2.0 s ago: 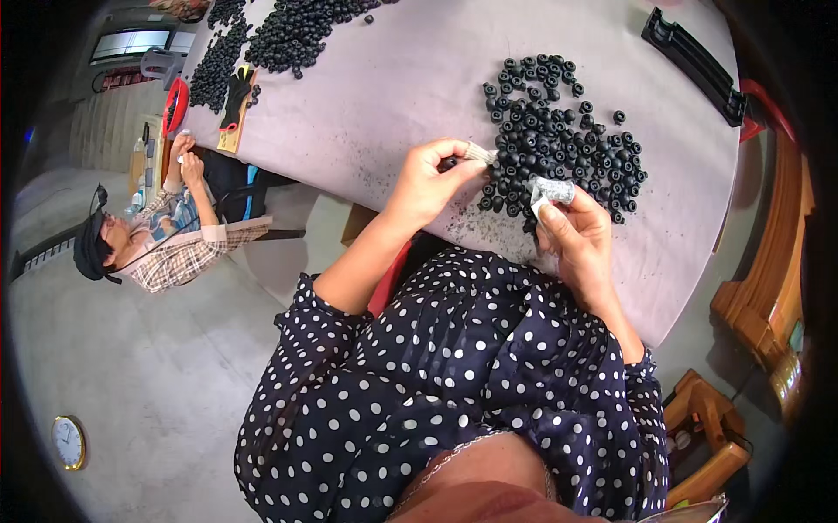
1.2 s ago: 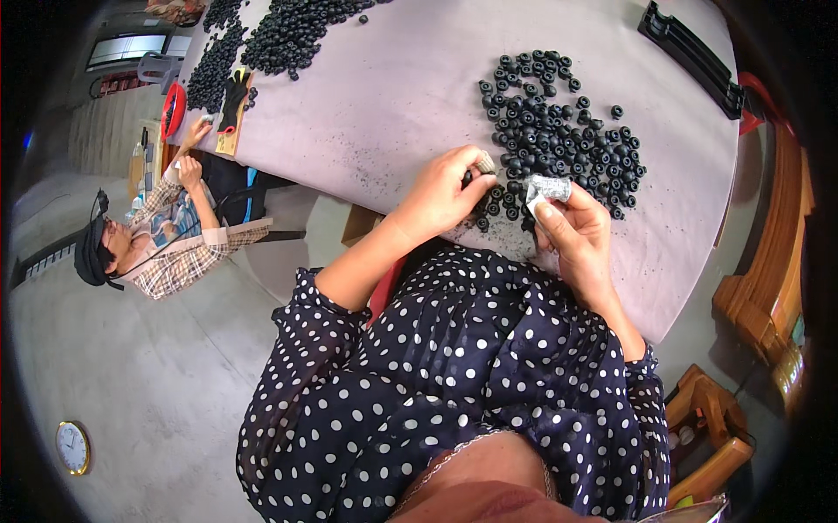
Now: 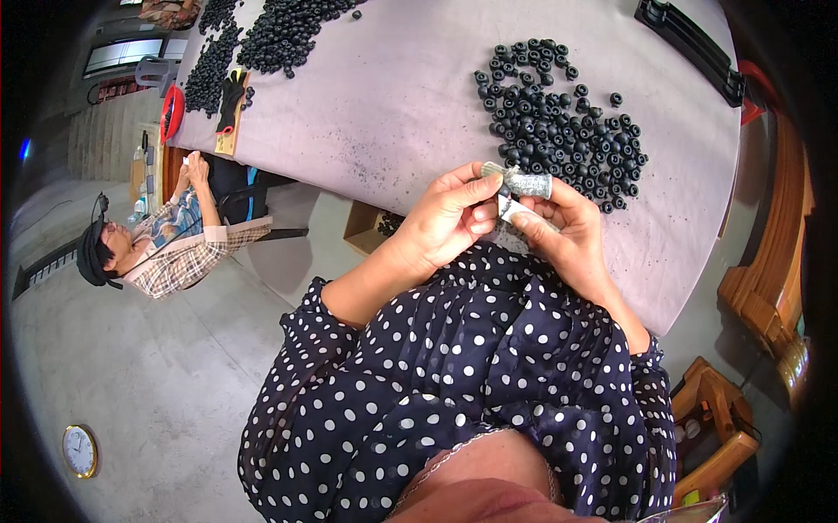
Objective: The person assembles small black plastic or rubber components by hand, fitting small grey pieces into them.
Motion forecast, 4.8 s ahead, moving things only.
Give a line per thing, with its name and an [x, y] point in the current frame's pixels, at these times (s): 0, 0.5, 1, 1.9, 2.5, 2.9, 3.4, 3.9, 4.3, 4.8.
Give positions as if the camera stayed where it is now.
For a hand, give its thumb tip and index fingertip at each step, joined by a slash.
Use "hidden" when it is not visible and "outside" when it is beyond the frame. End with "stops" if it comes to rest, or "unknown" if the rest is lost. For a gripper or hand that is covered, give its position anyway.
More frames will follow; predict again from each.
left hand: [492, 178]/[498, 176] [493, 178]/[496, 178] [490, 179]/[493, 175] [491, 185]/[495, 181] [488, 186]/[494, 176] [491, 186]/[496, 176] [490, 186]/[494, 180] [481, 187]/[493, 178] [449, 83]/[463, 88] [484, 89]/[481, 79]
right hand: [516, 222]/[514, 189] [520, 220]/[513, 191] [517, 218]/[511, 189] [522, 215]/[513, 195] [518, 221]/[511, 193] [520, 220]/[513, 192] [520, 221]/[513, 194] [521, 217]/[513, 194] [529, 209]/[519, 190] [528, 212]/[519, 191]

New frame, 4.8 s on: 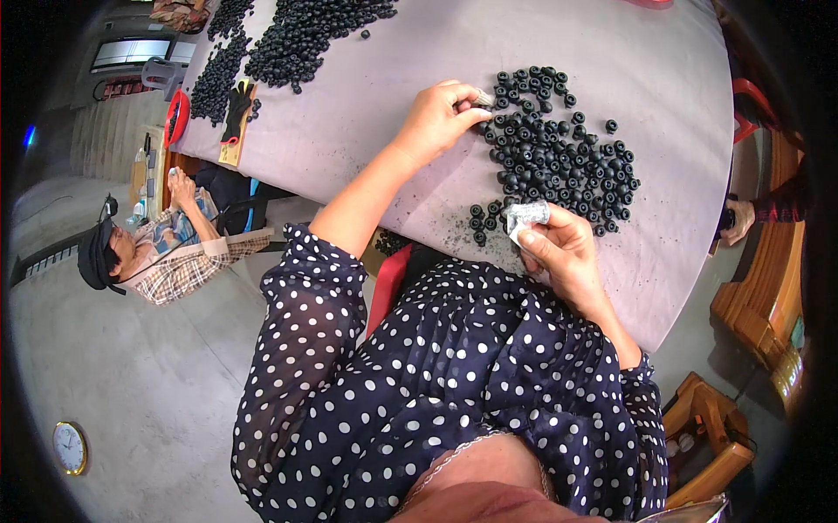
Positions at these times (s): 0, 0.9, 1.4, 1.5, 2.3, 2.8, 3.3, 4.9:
small black rubber ring: [487, 109] [508, 207] [506, 211] [506, 212] [503, 216] [504, 218] [502, 216] [500, 225]
left hand: [485, 116]/[482, 105] [496, 204]/[502, 188] [494, 207]/[502, 191] [494, 208]/[501, 191] [489, 211]/[501, 198] [490, 214]/[500, 199] [491, 211]/[498, 202] [488, 219]/[496, 208]

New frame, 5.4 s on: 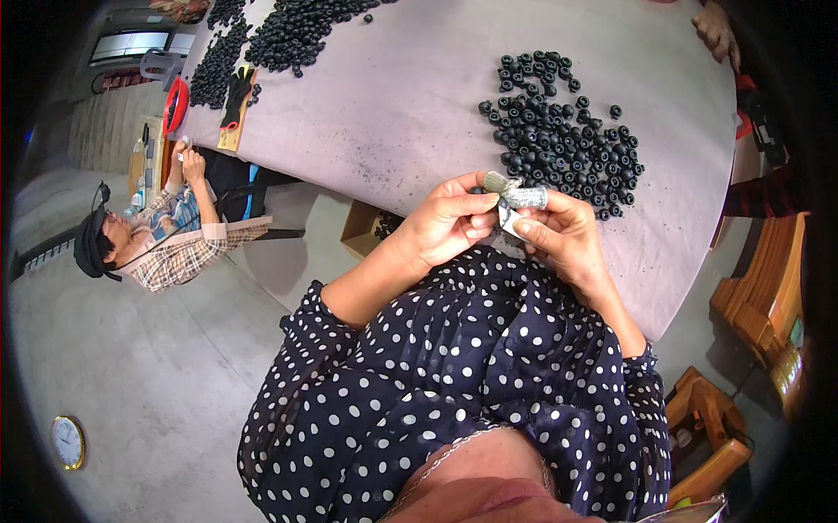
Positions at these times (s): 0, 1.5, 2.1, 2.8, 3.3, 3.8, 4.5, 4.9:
small blade wrapped in white tape: [509, 221] [536, 202] [539, 202] [528, 230] [560, 150] [596, 152] [575, 44] [553, 65]
pile of black rubber rings: [559, 136] [559, 136] [559, 136] [559, 136] [530, 125] [544, 129] [527, 119] [519, 125]
small black rubber ring: hidden hidden hidden hidden hidden hidden [503, 202] [499, 173]
left hand: [491, 197]/[498, 188] [392, 180]/[393, 166] [484, 202]/[490, 187] [457, 202]/[462, 190] [468, 243]/[480, 235] [506, 184]/[513, 176] [492, 194]/[512, 192] [497, 285]/[511, 286]
right hand: [519, 225]/[513, 199] [538, 204]/[533, 188] [543, 210]/[537, 189] [532, 235]/[525, 217] [572, 155]/[563, 135] [607, 159]/[612, 151] [577, 51]/[579, 40] [563, 74]/[564, 59]

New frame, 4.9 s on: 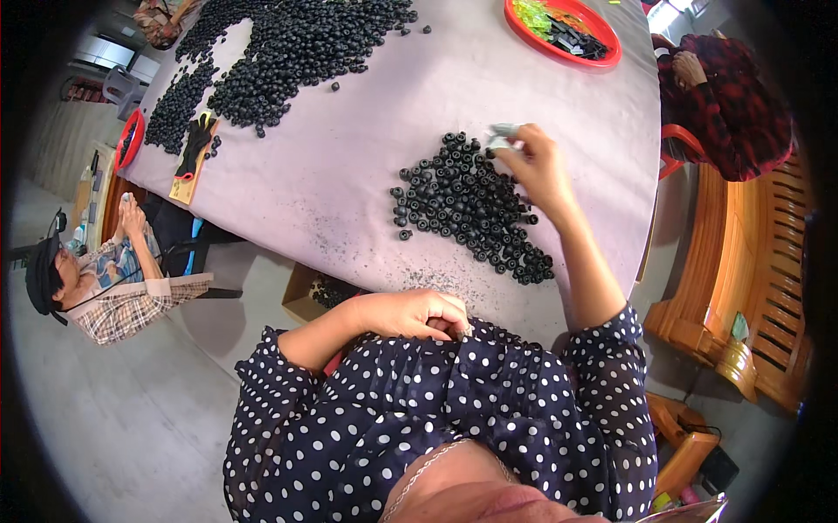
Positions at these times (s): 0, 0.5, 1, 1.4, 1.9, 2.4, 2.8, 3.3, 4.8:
small blade wrapped in white tape: [499, 144] [502, 177] [479, 231] [476, 243] [472, 241] [476, 243] [475, 245] [472, 244] [481, 227]
pile of black rubber rings: [467, 201] [479, 201] [457, 185] stops
small black rubber ring: [450, 247] [447, 214] [459, 217] [467, 225] [461, 225] [462, 228] [464, 232] [462, 230] hidden
left hand: [450, 343]/[461, 342] [438, 215]/[457, 207] [443, 211]/[451, 205] [451, 218]/[460, 213] [445, 220]/[448, 219] [448, 217]/[451, 220] [448, 223]/[451, 225] [446, 221]/[448, 224] [401, 181]/[402, 173]
right hand: [507, 153]/[509, 138] [509, 190]/[509, 172] [485, 244]/[482, 206] [479, 255]/[477, 223] [479, 252]/[473, 223] [481, 250]/[475, 224] [482, 256]/[476, 228] [478, 255]/[473, 226] [485, 232]/[481, 221]

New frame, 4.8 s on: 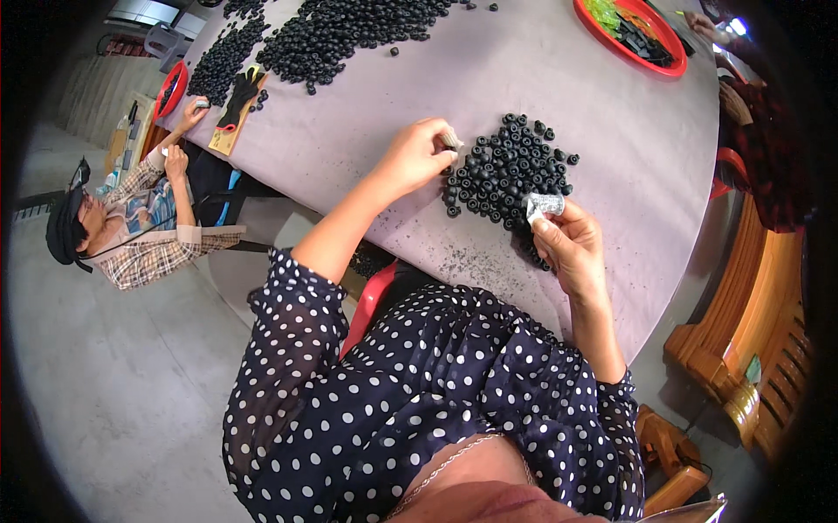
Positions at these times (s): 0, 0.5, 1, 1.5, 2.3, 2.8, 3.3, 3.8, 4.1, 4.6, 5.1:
small blade wrapped in white tape: [534, 216] [518, 223] [515, 224] [516, 226] [512, 231] [514, 232] [513, 235] [514, 235] [517, 231] [514, 235] [519, 222]
small black rubber ring: [452, 150] [502, 197] [509, 204] [508, 207] [504, 211] [506, 214] [506, 216] [507, 217] [506, 221] [506, 218] hidden
left hand: [455, 156]/[458, 148] [491, 174]/[502, 197] [497, 183]/[506, 205] [495, 190]/[504, 203] [489, 188]/[504, 210] [495, 195]/[494, 214] [493, 194]/[503, 211] [495, 196]/[500, 212] [499, 201]/[497, 217] [497, 196]/[507, 217] [423, 162]/[439, 158]
right hand: [538, 222]/[535, 210] [518, 235]/[520, 203] [516, 234]/[520, 203] [519, 238]/[520, 207] [516, 241]/[515, 210] [521, 244]/[516, 214] [519, 247]/[516, 211] [520, 246]/[516, 217] [522, 245]/[518, 222] [520, 247]/[518, 218] [522, 233]/[519, 210]

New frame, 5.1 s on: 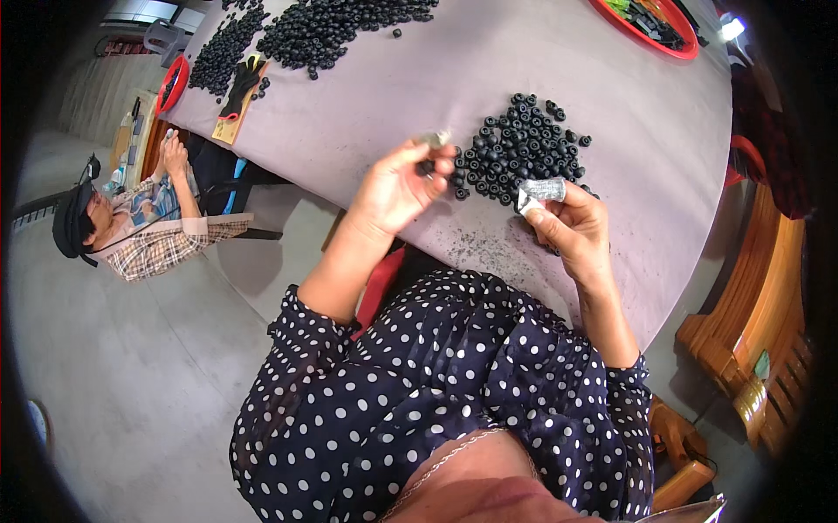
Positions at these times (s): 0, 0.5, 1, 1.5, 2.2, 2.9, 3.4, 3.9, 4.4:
small blade wrapped in white tape: [528, 205] [527, 202] [523, 206] [518, 211] [518, 212] [519, 217] stops
small black rubber ring: hidden [457, 154] [488, 177] [506, 192] [508, 195] [511, 197] stops
left hand: [426, 144]/[443, 140] [455, 160]/[446, 155] [476, 174]/[487, 170] [492, 185]/[498, 178] [497, 187]/[502, 179] stops

